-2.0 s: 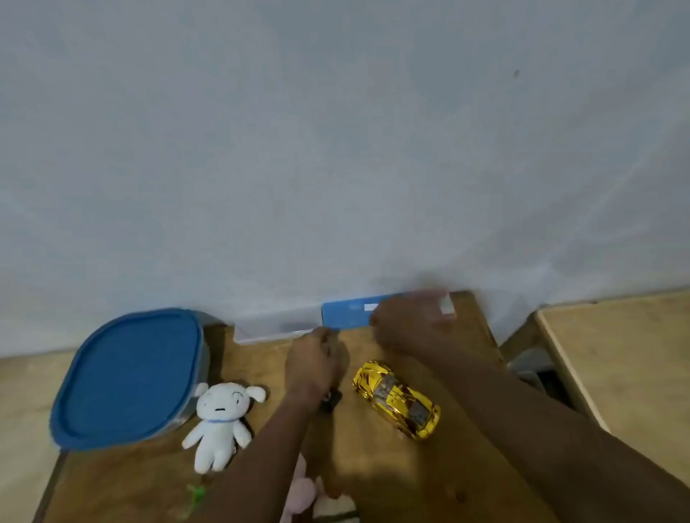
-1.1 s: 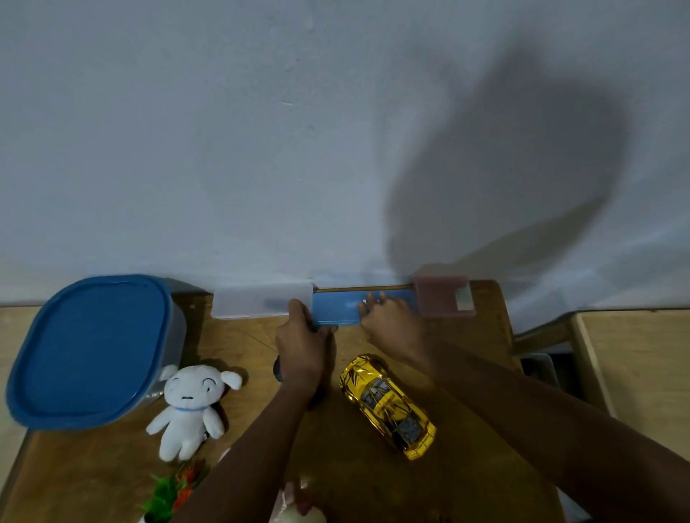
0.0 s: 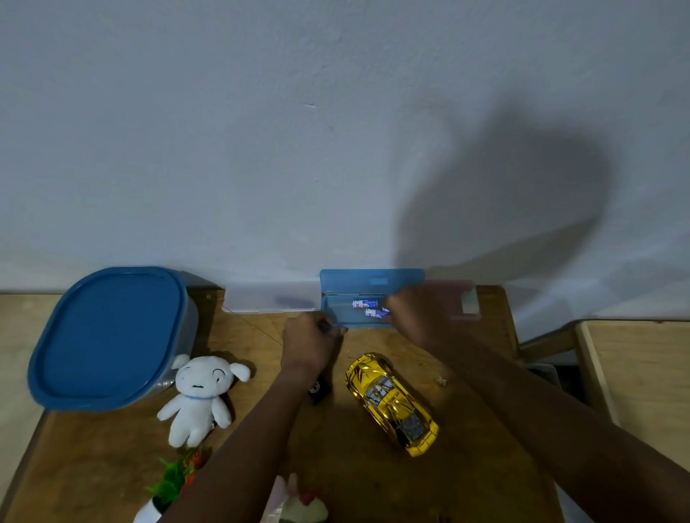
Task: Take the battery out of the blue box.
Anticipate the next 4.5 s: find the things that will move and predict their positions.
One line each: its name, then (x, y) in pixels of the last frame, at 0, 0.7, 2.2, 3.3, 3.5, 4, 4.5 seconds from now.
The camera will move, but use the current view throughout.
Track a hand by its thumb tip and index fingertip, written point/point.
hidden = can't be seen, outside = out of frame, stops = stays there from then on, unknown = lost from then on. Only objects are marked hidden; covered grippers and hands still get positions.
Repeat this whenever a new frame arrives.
blue and white battery: (377, 313) hidden hidden (411, 365) stops
blue and white battery: (365, 304) (355, 308) (364, 307) (370, 346) stops
blue and white battery: hidden hidden (350, 309) (375, 323) stops
left hand: (340, 327)/(331, 320) (340, 323)/(329, 315) (341, 324)/(332, 320) (342, 325)/(332, 322) (342, 324)/(332, 322) (342, 322)/(323, 291) (349, 321)/(338, 306)
right hand: (392, 312)/(394, 309) (377, 308)/(365, 307) (361, 311)/(353, 306) (402, 337)/(401, 321) (403, 297)/(406, 272) (402, 327)/(396, 311) (402, 322)/(395, 304)

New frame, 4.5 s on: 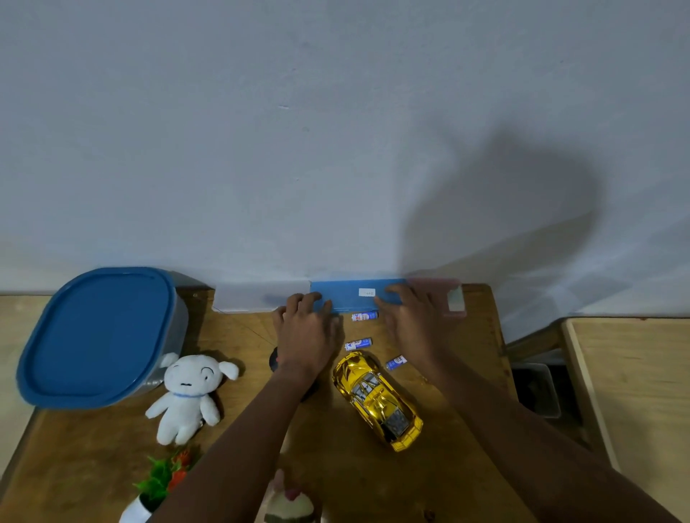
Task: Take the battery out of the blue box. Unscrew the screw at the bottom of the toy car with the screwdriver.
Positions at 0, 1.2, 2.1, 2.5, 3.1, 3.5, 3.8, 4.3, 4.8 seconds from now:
gold toy car: (377, 400) (377, 400) (377, 400) (377, 400) (376, 393) (348, 419) (287, 439) (200, 501) (185, 511)
black screwdriver: hidden hidden (260, 308) (282, 300) (408, 398) (400, 423) (332, 452) outside outside
left hand: (335, 319)/(326, 305) (239, 322)/(211, 295) (236, 325)/(230, 312) (232, 338)/(212, 315) (388, 394)/(339, 372) (349, 445)/(325, 403) (232, 475)/(271, 443) outside outside
right hand: (389, 321)/(382, 302) (269, 318)/(273, 304) (269, 306)/(281, 308) (285, 309)/(283, 300) (409, 415)/(403, 399) (396, 436)/(392, 419) (305, 461)/(319, 438) outside outside

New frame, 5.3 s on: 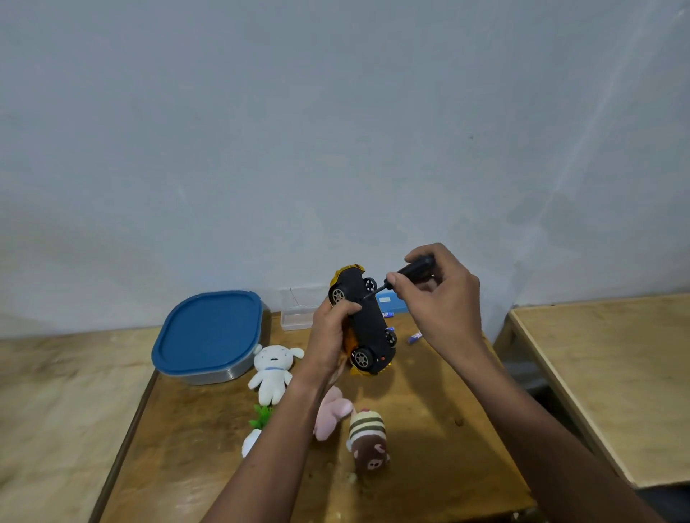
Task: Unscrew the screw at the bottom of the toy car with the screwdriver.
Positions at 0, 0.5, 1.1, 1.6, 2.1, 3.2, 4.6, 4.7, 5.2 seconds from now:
gold toy car: (362, 319) (397, 301) (395, 300) (400, 298) (398, 302) (398, 303) stops
black screwdriver: (399, 277) (428, 264) (425, 264) (428, 264) (427, 271) (427, 273) (434, 267) (428, 273) (428, 272)
black battery cover: (368, 321) (399, 303) (395, 302) (401, 300) (400, 304) (399, 305) stops
left hand: (359, 305)/(366, 295) (392, 287)/(397, 284) (384, 282)/(393, 287) (397, 277)/(394, 283) (395, 285)/(392, 287) (396, 284)/(391, 290) (392, 295)/(387, 291) stops
right hand: (392, 275)/(408, 266) (426, 263)/(429, 256) (428, 256)/(423, 248) (429, 255)/(425, 240) (429, 258)/(423, 247) (428, 262)/(423, 253) (421, 261)/(424, 247) (420, 254)/(426, 249) (423, 254)/(426, 252)

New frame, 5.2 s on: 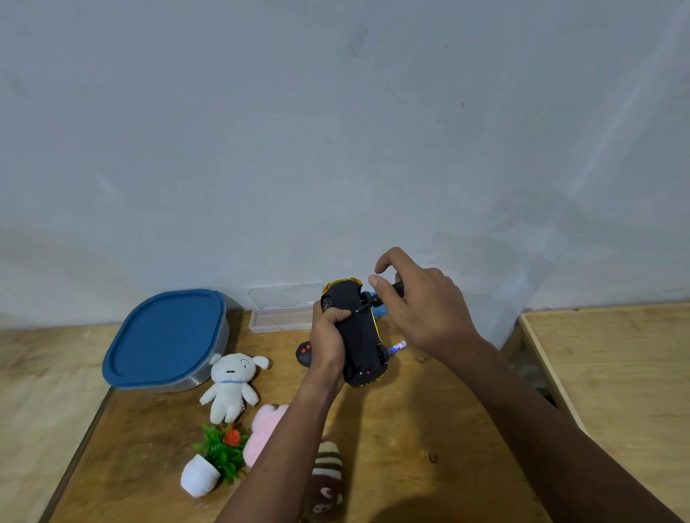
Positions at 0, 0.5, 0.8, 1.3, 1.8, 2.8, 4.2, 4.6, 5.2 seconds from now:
gold toy car: (356, 332) (355, 330) (356, 329) (356, 329) (354, 329) (354, 329) (355, 329) (362, 336) (370, 351)
black screwdriver: (378, 299) (377, 298) (383, 294) (380, 297) (382, 299) (379, 299) (390, 302) (381, 306) (384, 323)
black battery cover: (359, 333) (359, 331) (359, 330) (359, 330) (358, 330) (357, 330) (357, 330) (363, 338) (371, 355)
left hand: (349, 317)/(347, 305) (348, 316)/(346, 302) (350, 314)/(348, 300) (352, 312)/(349, 297) (349, 315)/(347, 299) (351, 314)/(350, 299) (350, 308)/(347, 305) (357, 321)/(358, 309) (370, 331)/(367, 319)
right hand: (372, 274)/(379, 271) (376, 272)/(377, 256) (373, 276)/(373, 261) (376, 272)/(377, 253) (373, 276)/(371, 251) (370, 273)/(371, 249) (396, 311)/(392, 305) (370, 314)/(369, 306) (378, 329)/(378, 314)

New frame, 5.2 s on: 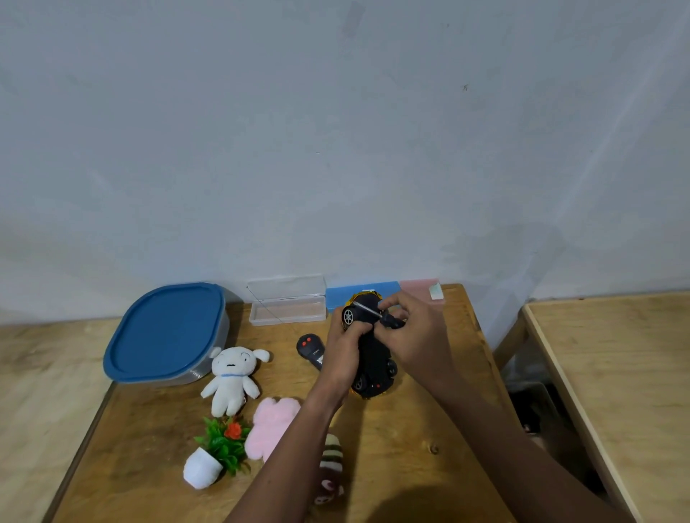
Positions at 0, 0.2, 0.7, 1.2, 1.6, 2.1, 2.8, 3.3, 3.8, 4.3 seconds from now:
gold toy car: (370, 345) (372, 354) (380, 393) (387, 396) (387, 390) (387, 389) (385, 401) (391, 403) (392, 417) (404, 421)
black screwdriver: (384, 317) (385, 328) (396, 379) (404, 384) (406, 376) (406, 373) (397, 382) (419, 377) (443, 385) (458, 392)
black battery cover: (371, 349) (373, 357) (381, 392) (389, 395) (389, 388) (390, 387) (388, 399) (394, 400) (395, 412) (405, 416)
left hand: (369, 325)/(367, 313) (373, 331)/(370, 317) (383, 367)/(381, 357) (387, 370)/(391, 360) (384, 363)/(389, 355) (388, 364)/(389, 352) (389, 373)/(390, 366) (388, 379)/(391, 373) (386, 391)/(386, 389) (396, 396)/(400, 398)
right hand: (378, 323)/(378, 308) (379, 333)/(380, 316) (390, 383)/(388, 341) (398, 386)/(394, 346) (396, 376)/(396, 335) (399, 375)/(392, 329) (397, 391)/(386, 352) (415, 389)/(414, 360) (440, 397)/(444, 381) (460, 404)/(457, 398)

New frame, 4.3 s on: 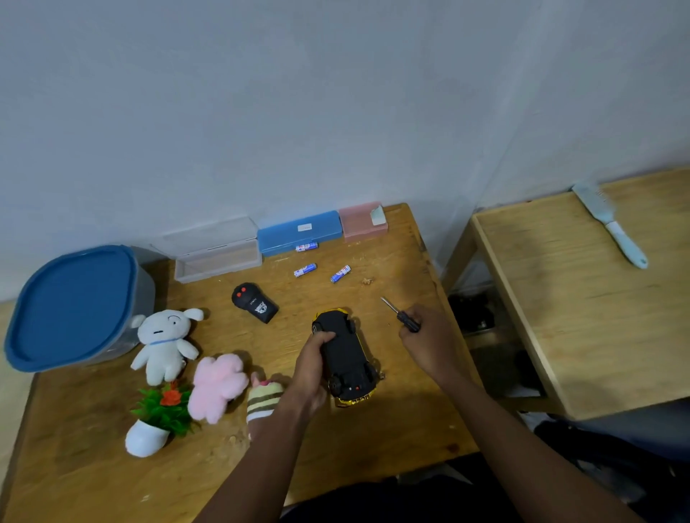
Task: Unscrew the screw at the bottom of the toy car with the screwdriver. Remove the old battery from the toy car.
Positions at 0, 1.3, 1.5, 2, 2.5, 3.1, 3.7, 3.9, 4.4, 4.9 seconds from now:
gold toy car: (346, 357) (323, 350) (315, 348) (288, 338) (288, 345) (300, 331) (311, 314) (309, 312) (310, 317) (303, 313)
black battery cover: (345, 354) (321, 346) (321, 340) (331, 326) (340, 338) (340, 346) (340, 358) stops
blue and white battery: hidden hidden (306, 337) (285, 325) (284, 332) (297, 320) (305, 306) (303, 302) (303, 303) (312, 291)
left hand: (335, 336)/(343, 334) (309, 324)/(328, 323) (301, 323)/(320, 323) (280, 330)/(292, 323) (280, 336)/(288, 327) (290, 317)/(302, 313) (301, 302)/(302, 293) (292, 294)/(298, 286) (291, 298)/(312, 293) (283, 294)/(294, 289)
right hand: (403, 330)/(399, 325) (323, 350)/(316, 325) (318, 351)/(317, 331) (340, 316)/(327, 308) (345, 340)/(337, 323) (310, 314)/(308, 303) (308, 301)/(320, 282) (306, 300)/(315, 282) (306, 303)/(307, 294) (316, 272)/(306, 288)

